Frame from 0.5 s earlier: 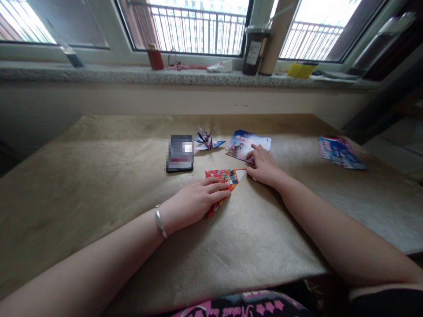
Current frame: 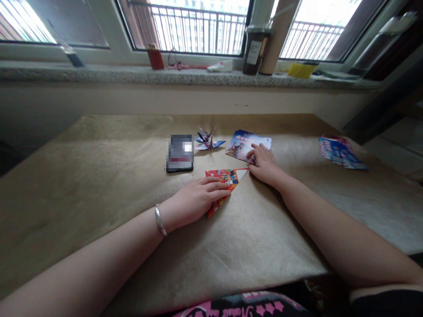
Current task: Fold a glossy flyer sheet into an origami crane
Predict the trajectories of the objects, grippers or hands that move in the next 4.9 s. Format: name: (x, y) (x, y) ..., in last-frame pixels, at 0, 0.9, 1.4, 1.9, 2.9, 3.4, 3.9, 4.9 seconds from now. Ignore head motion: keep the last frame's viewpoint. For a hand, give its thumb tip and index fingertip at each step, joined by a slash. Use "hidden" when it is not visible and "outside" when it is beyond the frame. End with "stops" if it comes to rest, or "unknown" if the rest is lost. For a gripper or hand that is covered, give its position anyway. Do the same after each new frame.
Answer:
red and blue glossy flyer sheet: (222, 183) (221, 181) (219, 175) (220, 175) (219, 178) (219, 173) stops
left hand: (218, 198)/(232, 193) (220, 211)/(233, 195) (210, 192)/(225, 190) (215, 195)/(226, 190) (208, 190)/(207, 193) (205, 186)/(209, 187) (205, 185)/(208, 187) (195, 187)/(196, 194)
right hand: (251, 166)/(247, 158) (235, 185)/(232, 187) (232, 188)/(226, 192) (230, 188)/(224, 191) (233, 189)/(227, 193) (234, 183)/(228, 186) (232, 184)/(224, 186) (236, 185)/(227, 186)

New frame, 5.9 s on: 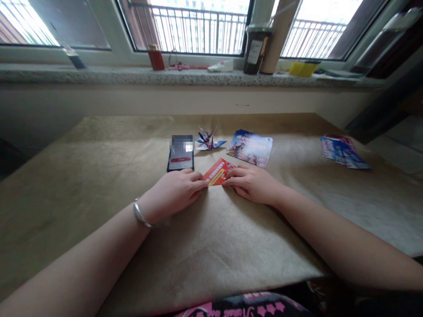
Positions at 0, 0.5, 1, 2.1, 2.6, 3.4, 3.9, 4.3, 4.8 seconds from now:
red and blue glossy flyer sheet: (217, 173) (220, 174) (221, 174) (219, 174) (221, 174) (221, 173) (222, 178) (225, 175) (226, 178)
left hand: (201, 189)/(206, 188) (200, 188)/(200, 191) (199, 188)/(196, 191) (205, 187)/(208, 180) (204, 184)/(213, 166) (205, 181)/(216, 169) (207, 184)/(212, 185) (210, 190)/(214, 190) (210, 198)/(215, 200)
right hand: (233, 186)/(223, 186) (240, 183)/(235, 186) (248, 182)/(249, 182) (235, 177)/(231, 164) (236, 171)/(236, 174) (231, 180)/(239, 182) (231, 181)/(240, 182) (234, 170)/(240, 172) (238, 169)/(241, 171)

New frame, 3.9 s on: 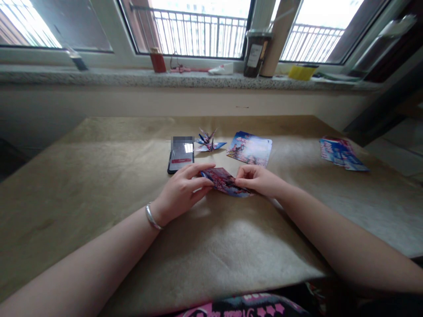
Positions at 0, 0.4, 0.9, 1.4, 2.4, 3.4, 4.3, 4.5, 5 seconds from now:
left hand: (209, 186)/(214, 187) (212, 191)/(216, 192) (211, 199)/(217, 201) (212, 202)/(218, 202) (215, 205)/(222, 195) (229, 208)/(220, 208) (212, 195)/(209, 197) (211, 195)/(208, 196) (208, 190)/(206, 192)
right hand: (232, 183)/(241, 184) (235, 172)/(241, 175) (239, 171)/(241, 173) (238, 172)/(238, 164) (233, 196)/(222, 190) (245, 208)/(238, 201) (238, 197)/(231, 196) (238, 195)/(230, 191) (235, 194)/(228, 194)

